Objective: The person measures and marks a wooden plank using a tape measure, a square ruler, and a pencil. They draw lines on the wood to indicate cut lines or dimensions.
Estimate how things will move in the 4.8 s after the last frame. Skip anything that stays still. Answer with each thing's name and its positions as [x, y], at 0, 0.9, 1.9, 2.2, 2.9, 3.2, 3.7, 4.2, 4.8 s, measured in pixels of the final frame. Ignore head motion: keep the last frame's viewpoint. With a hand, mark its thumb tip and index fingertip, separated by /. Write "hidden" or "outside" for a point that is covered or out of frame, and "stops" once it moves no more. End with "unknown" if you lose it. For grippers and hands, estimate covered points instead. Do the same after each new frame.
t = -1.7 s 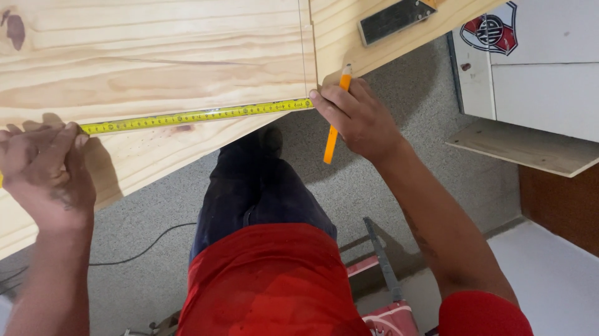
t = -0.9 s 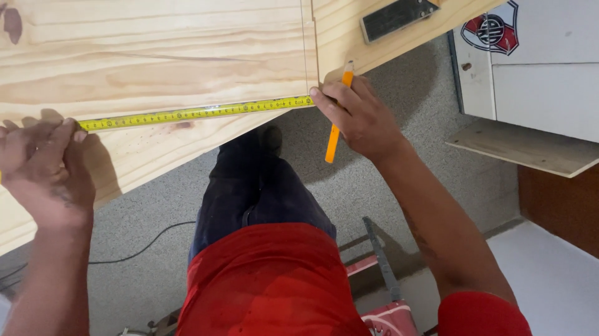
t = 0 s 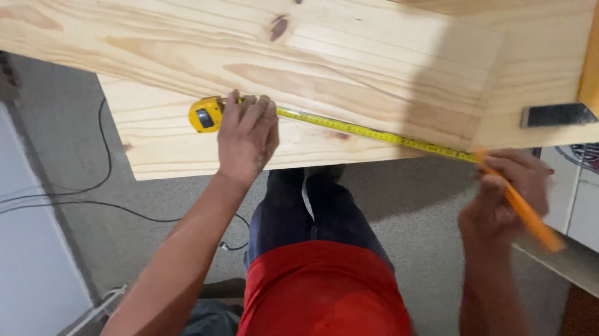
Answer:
yellow tape measure: [208, 115] [204, 107] [202, 107] [201, 106] [200, 106] [200, 105] [201, 107] [199, 105] [208, 106]
orange carpenter pencil: [519, 202] [347, 114] [346, 118] [343, 115] [342, 115] [341, 116] [341, 115] [348, 105] [409, 149]
left hand: [274, 112]/[276, 104] [273, 107]/[274, 101] [270, 106]/[272, 100] [269, 105]/[271, 99] [270, 105]/[271, 98] [270, 104]/[270, 99] [271, 103]/[272, 100] [267, 107]/[270, 96] [228, 121]/[223, 85]
right hand: [488, 175]/[487, 160] [314, 109]/[327, 109] [313, 110]/[328, 111] [310, 109]/[325, 111] [310, 108]/[326, 110] [308, 108]/[324, 110] [309, 106]/[322, 109] [314, 101]/[331, 101] [383, 132]/[386, 125]

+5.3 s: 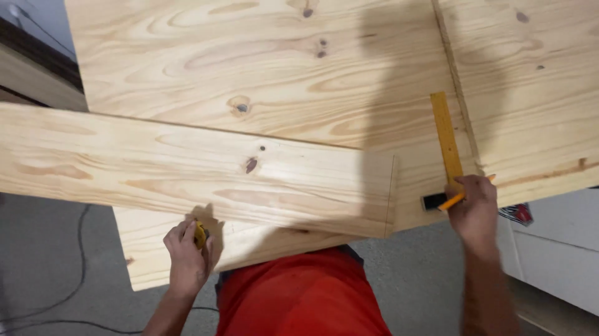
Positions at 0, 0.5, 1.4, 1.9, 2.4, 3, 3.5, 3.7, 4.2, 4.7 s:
yellow tape measure: [199, 235] [194, 170] stops
orange carpenter pencil: [463, 194] [447, 205] [337, 234] [274, 274] [317, 232] [297, 232] [293, 231] [293, 231] [293, 232] [298, 231]
yellow try square with black handle: [448, 154] [449, 153] [287, 163] [269, 178] [272, 174] stops
left hand: [211, 235]/[194, 217] [232, 188]/[222, 165] [260, 138]/[270, 115] [262, 137]/[274, 123] [270, 133]/[271, 119] [265, 134]/[273, 116] [271, 131]/[273, 118] stops
right hand: [451, 188]/[453, 180] [438, 208]/[439, 190] [320, 229]/[324, 215] [274, 253]/[276, 231] [297, 223]/[302, 220] [281, 222]/[284, 218] [279, 222]/[281, 218] [279, 222]/[281, 218] [279, 222]/[281, 218] [282, 222]/[286, 219]

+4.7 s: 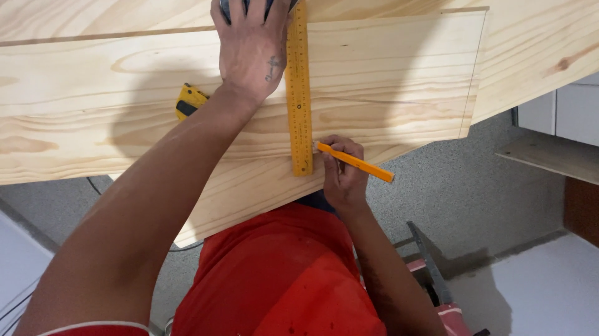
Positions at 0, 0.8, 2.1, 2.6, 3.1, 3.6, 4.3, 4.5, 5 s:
orange carpenter pencil: [354, 161] [352, 162] [348, 164] [348, 164] [349, 152] [348, 48] [346, 30] [348, 30] [347, 130]
right hand: [330, 153]/[334, 148] [328, 153]/[331, 147] [327, 154]/[330, 148] [326, 154]/[329, 148] [326, 142]/[329, 135] [319, 43]/[319, 36] [315, 24]/[317, 19] [316, 25]/[319, 19] [322, 122]/[322, 114]

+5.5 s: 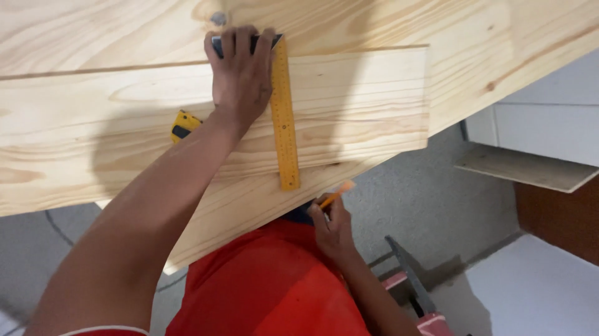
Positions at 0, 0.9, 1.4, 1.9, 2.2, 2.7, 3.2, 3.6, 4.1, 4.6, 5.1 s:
yellow tape measure: [185, 127] [185, 127] [185, 127] [185, 127] [185, 127] [185, 127] [185, 127] [185, 127] [185, 127] [248, 141] [145, 192]
orange carpenter pencil: [335, 195] [331, 248] [296, 238] [231, 236] [195, 255] [230, 240] [267, 251] [363, 217] [410, 160] [242, 126] [132, 176]
yellow try square with black handle: [283, 110] [245, 237] [220, 262] [137, 269] [99, 274] [130, 255] [162, 257] [317, 145] [356, 88] stops
long pine plank: [212, 123] [212, 123] [212, 123] [212, 123] [212, 123] [212, 123] [212, 123] [158, 115] [250, 129] [268, 127] [268, 127]
left hand: [268, 48]/[269, 34] [185, 235]/[165, 208] [165, 280]/[149, 276] [86, 297]/[76, 290] [38, 291]/[41, 272] [62, 274]/[63, 244] [103, 263]/[111, 241] outside [95, 221]/[116, 236] [197, 178]/[201, 172] [147, 187]/[150, 178]
right hand: [316, 206]/[313, 208] [320, 267]/[310, 247] [290, 253]/[288, 255] [218, 243]/[223, 254] [185, 264]/[190, 272] [220, 248]/[218, 252] [251, 253]/[251, 256] [337, 208]/[339, 210] [385, 162]/[386, 159] [234, 150]/[254, 121] [148, 204]/[146, 178]

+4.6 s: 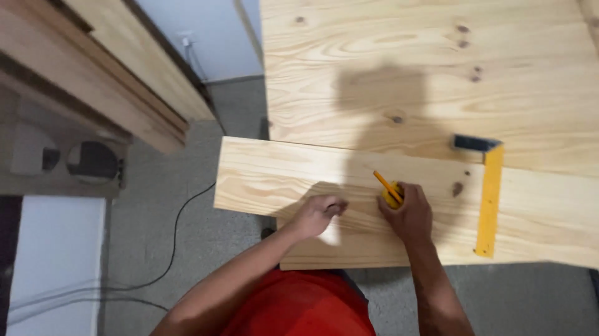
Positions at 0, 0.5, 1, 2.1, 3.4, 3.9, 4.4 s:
yellow tape measure: [392, 195] [317, 197] [293, 196] [295, 208] [367, 149] [365, 142] [328, 129]
orange carpenter pencil: [387, 187] [311, 186] [298, 190] [294, 197] [389, 170] [357, 158] [315, 146]
left hand: [341, 209]/[346, 206] [312, 198]/[314, 195] [297, 196]/[300, 196] [291, 215]/[290, 216] [216, 146]/[208, 142] [219, 143]/[213, 139] [221, 144]/[214, 137]
right hand: [376, 201]/[396, 188] [311, 207]/[316, 192] [288, 208]/[299, 196] [283, 217]/[298, 201] [404, 175]/[404, 164] [369, 165]/[374, 172] [320, 156]/[325, 150]

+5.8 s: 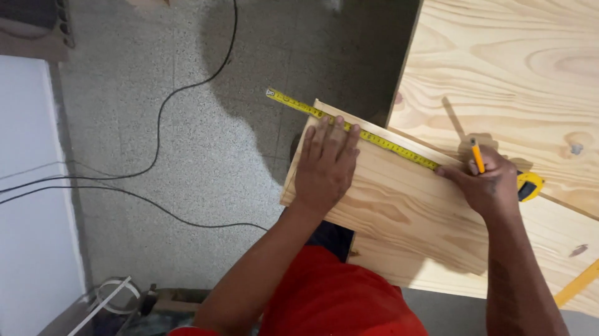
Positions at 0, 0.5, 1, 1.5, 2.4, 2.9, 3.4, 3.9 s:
yellow tape measure: [528, 186] [521, 182] [523, 181] [525, 181] [527, 183] [534, 183] [536, 185] [551, 192]
orange carpenter pencil: [477, 156] [482, 151] [479, 139] [480, 136] [485, 144] [472, 132] [469, 134] [557, 158]
left hand: [359, 151]/[358, 126] [356, 149]/[354, 124] [354, 147]/[354, 123] [354, 149]/[355, 124] [357, 151]/[358, 125] [419, 191]/[432, 172] [444, 194]/[453, 167] [449, 193]/[452, 167]
right hand: [439, 168]/[484, 176] [438, 169]/[487, 174] [436, 169]/[492, 170] [437, 167]/[493, 167] [439, 169]/[491, 173] [436, 168]/[476, 166] [437, 163]/[474, 164] [543, 158]/[499, 161]

